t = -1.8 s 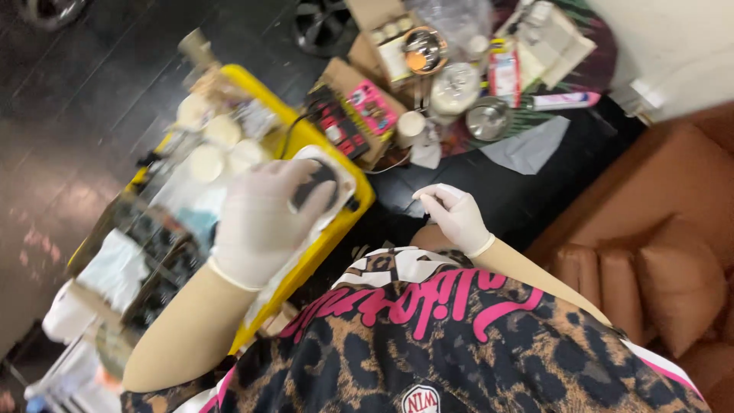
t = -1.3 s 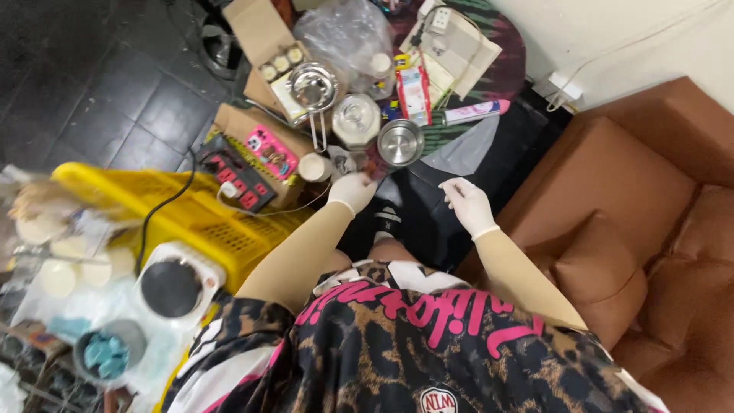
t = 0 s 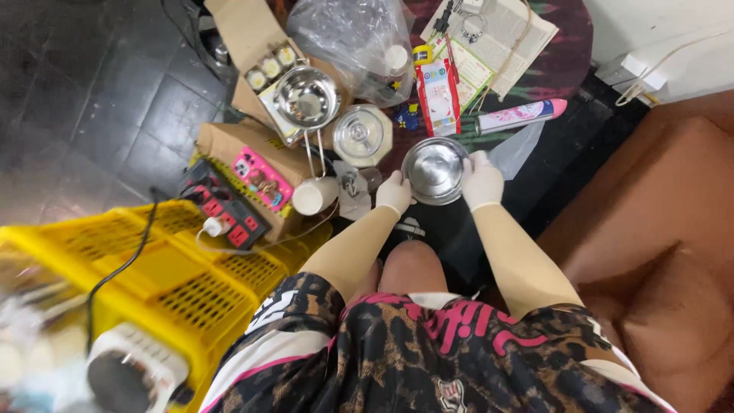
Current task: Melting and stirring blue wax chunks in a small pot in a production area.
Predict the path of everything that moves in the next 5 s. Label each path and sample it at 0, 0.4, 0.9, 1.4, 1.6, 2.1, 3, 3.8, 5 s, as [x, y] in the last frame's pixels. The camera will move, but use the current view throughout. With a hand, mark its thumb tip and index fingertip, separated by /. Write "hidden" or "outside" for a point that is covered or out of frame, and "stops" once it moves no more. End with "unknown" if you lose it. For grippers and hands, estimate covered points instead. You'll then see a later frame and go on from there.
stainless steel pot: [437, 171] [462, 220] [549, 253] [544, 206] [508, 171] [487, 144] [479, 142] [462, 161] [462, 161]
small wooden-handled pot of blue wax: [388, 191] [388, 191] [388, 191] [388, 191] [388, 191] [388, 191] [388, 191] [388, 191] [335, 195]
left hand: [407, 179]/[405, 185] [420, 199]/[415, 205] [445, 198]/[440, 206] [433, 177]/[430, 191] [422, 163]/[429, 169] [427, 148]/[429, 157] [427, 153]/[432, 159] [354, 197]/[343, 202] [318, 225]/[302, 234]
right hand: [465, 159]/[470, 160] [495, 197]/[503, 200] [561, 193]/[564, 199] [546, 158]/[550, 159] [526, 133]/[532, 133] [515, 114]/[517, 114] [514, 112]/[515, 109] [554, 125]/[551, 128] [554, 164]/[536, 168]

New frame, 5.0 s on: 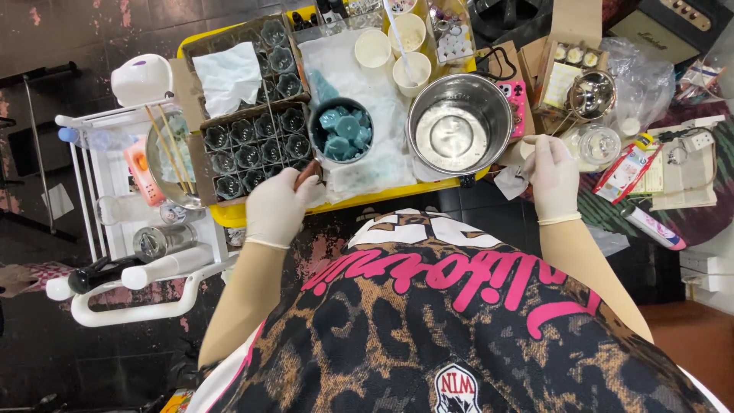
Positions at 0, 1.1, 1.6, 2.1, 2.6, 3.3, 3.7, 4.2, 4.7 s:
small wooden-handled pot of blue wax: [342, 131] [444, 122] stops
left hand: [315, 179]/[298, 189] [385, 152]/[370, 152] [384, 146]/[371, 144] [385, 149]/[370, 147] [383, 136]/[378, 135] [350, 114]/[362, 103] [389, 135]/[399, 116] [398, 139]/[411, 134] [396, 126]/[404, 119]
right hand: [542, 137]/[525, 142] [536, 142]/[525, 136] [529, 140]/[516, 134] [497, 142]/[514, 107] [495, 143]/[508, 110] [500, 141]/[513, 110] [500, 141]/[513, 111] [497, 143]/[507, 112] [499, 146]/[523, 113]

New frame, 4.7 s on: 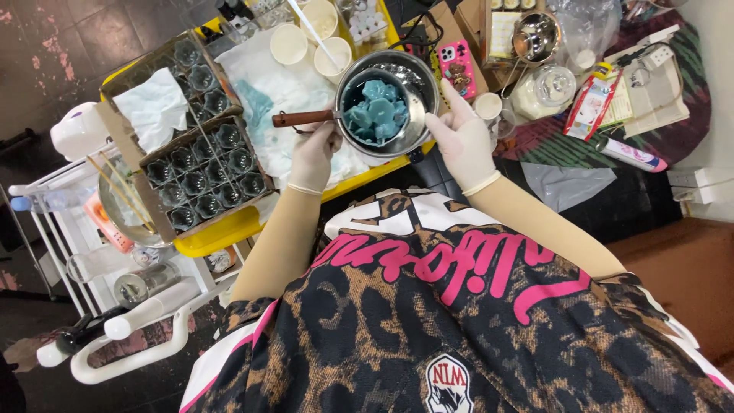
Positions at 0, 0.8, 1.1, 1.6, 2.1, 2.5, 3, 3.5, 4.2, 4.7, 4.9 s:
white paper cup: [289, 45] [289, 45] [289, 45] [289, 45] [278, 42] [274, 41] [288, 47] [342, 22] [384, 27] [388, 30] [391, 32]
left hand: [329, 123]/[336, 113] [322, 123]/[322, 101] [291, 128]/[295, 118] [300, 72]/[246, 40] [298, 53]/[267, 22] [292, 50]/[265, 22] [304, 75]/[285, 25] [352, 49]/outside [381, 53]/[393, 5] [384, 50]/[399, 5] [391, 46]/[402, 5]
right hand: [427, 120]/[444, 81] [442, 109]/[461, 64] [449, 100]/[464, 52] [437, 121]/[455, 86] [428, 126]/[449, 95] [433, 122]/[452, 91] [443, 120]/[461, 84] stops

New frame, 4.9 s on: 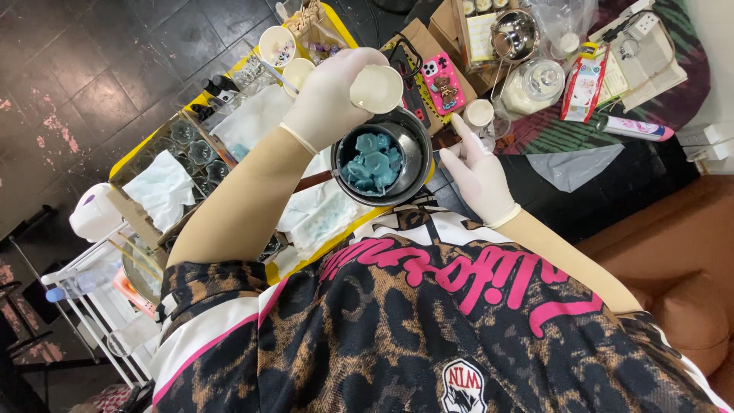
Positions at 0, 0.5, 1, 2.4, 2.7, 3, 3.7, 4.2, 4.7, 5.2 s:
white paper cup: [377, 89] [379, 92] [381, 92] [382, 96] [382, 97] [384, 97] [381, 98] [376, 93] [288, 63] [234, 134]
left hand: [380, 104]/[383, 66] [380, 105]/[386, 70] [374, 106]/[387, 70] [377, 104]/[392, 73] [371, 102]/[394, 75] [369, 104]/[395, 75] [368, 106]/[395, 75] [368, 102]/[385, 67] [314, 89]/[284, 34] [254, 151]/[223, 117]
right hand: [445, 156]/[456, 116] [450, 120]/[438, 92] [455, 82]/[419, 65] [452, 80]/[409, 65] [451, 82]/[410, 64] [454, 80]/[411, 64] [450, 85]/[411, 66] [425, 98]/[412, 71] [420, 113]/[413, 71] [418, 115]/[416, 77]

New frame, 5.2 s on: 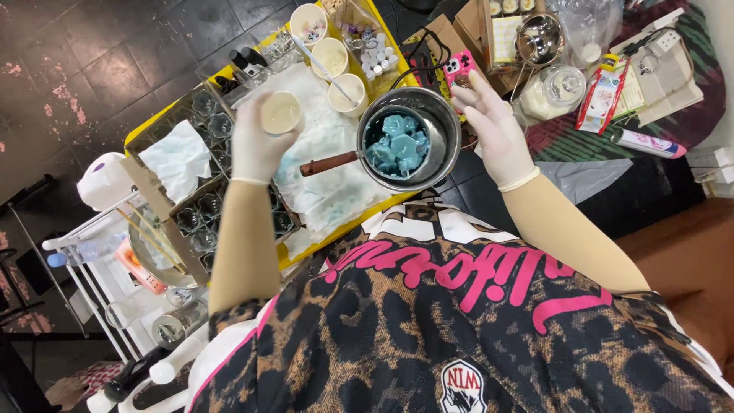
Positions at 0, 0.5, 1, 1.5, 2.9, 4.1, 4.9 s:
white paper cup: [280, 114] [266, 78] [251, 84] [261, 201] stops
long thin metal stirring spoon: hidden [220, 209] [220, 209] [220, 209] [220, 209] [220, 209] [272, 231]
left hand: [297, 133]/[271, 96] [312, 89]/[276, 67] [303, 110]/[259, 79] [294, 170]/[278, 149] [309, 195]/[289, 178] [263, 292]/[259, 286] [266, 301]/[264, 293]
right hand: [470, 112]/[470, 75] [461, 126]/[466, 86] [467, 124]/[473, 85] [451, 121]/[445, 86] [453, 147]/[448, 106] [289, 236]/[287, 236] [285, 210]/[283, 211]

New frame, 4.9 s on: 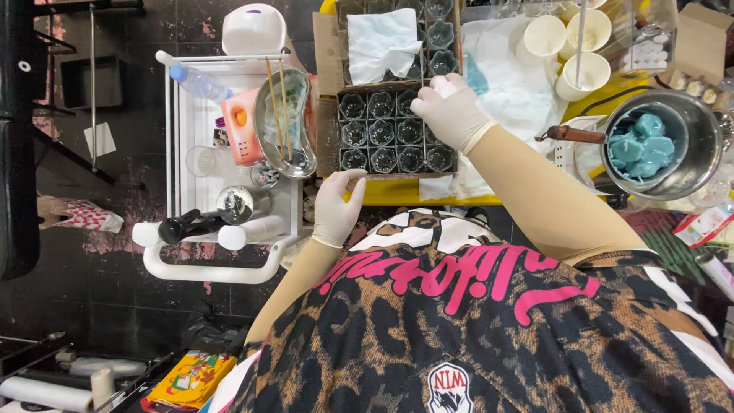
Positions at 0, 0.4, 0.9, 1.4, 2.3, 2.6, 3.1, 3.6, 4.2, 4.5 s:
long thin metal stirring spoon: [424, 119] [443, 127] [468, 173] [482, 150] [523, 120] [526, 117] [522, 105] [512, 124] [561, 110] [592, 111]
left hand: [363, 181]/[362, 174] [392, 166]/[392, 156] [540, 180]/[566, 149] [572, 132]/[577, 119] [589, 133]/[586, 127] [582, 126]/[586, 117] [582, 121]/[573, 118] [588, 125]/[576, 117] [605, 135]/[583, 133] [634, 139]/[611, 133]
right hand: [428, 113]/[424, 113] [453, 130]/[453, 127] [512, 173]/[514, 163] [540, 176]/[544, 134] [596, 129]/[609, 111] [590, 116]/[601, 108] [578, 109]/[571, 99] [616, 86]/[602, 92] [708, 40]/[682, 54] outside

